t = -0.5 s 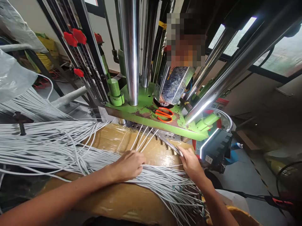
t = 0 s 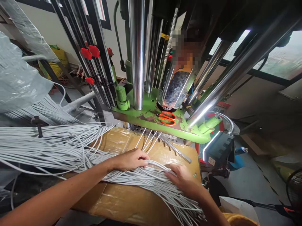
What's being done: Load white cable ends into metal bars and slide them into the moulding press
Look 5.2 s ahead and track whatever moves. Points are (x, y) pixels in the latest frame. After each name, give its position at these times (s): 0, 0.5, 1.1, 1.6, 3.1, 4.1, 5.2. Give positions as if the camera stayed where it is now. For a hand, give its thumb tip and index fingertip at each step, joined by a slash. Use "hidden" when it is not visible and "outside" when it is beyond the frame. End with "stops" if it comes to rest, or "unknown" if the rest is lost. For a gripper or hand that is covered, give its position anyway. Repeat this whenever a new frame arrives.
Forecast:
metal bar with pegs: (176, 149) (176, 149) (176, 149) (176, 149) (170, 154) (164, 162) (164, 163)
small bunch of white cables: (152, 164) (153, 162) (153, 161) (157, 197) (145, 181) (151, 189) (144, 174)
left hand: (146, 164)/(145, 169) (147, 161)/(145, 167) (149, 160)/(149, 165) (153, 205)/(148, 213) (158, 181)/(159, 180) (158, 187)/(165, 185) (156, 171)/(159, 171)
right hand: (168, 171)/(163, 168) (163, 169)/(162, 158) (162, 163)/(157, 162) (180, 181)/(174, 181) (178, 168)/(173, 163) (166, 181)/(165, 164) (160, 180)/(164, 166)

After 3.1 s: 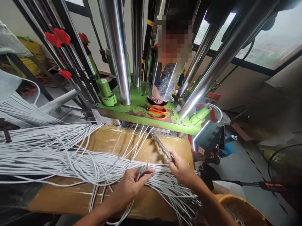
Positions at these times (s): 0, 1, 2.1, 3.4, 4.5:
metal bar with pegs: (163, 148) (157, 156) stops
small bunch of white cables: (138, 177) (144, 184) (137, 170) (137, 163) (137, 161)
left hand: (151, 175)/(153, 174) (151, 181)/(159, 178) (149, 166)/(153, 166) (146, 155)/(152, 156) (147, 155)/(154, 154)
right hand: (172, 161)/(167, 157) (159, 174)/(159, 159) (154, 174)/(158, 160) stops

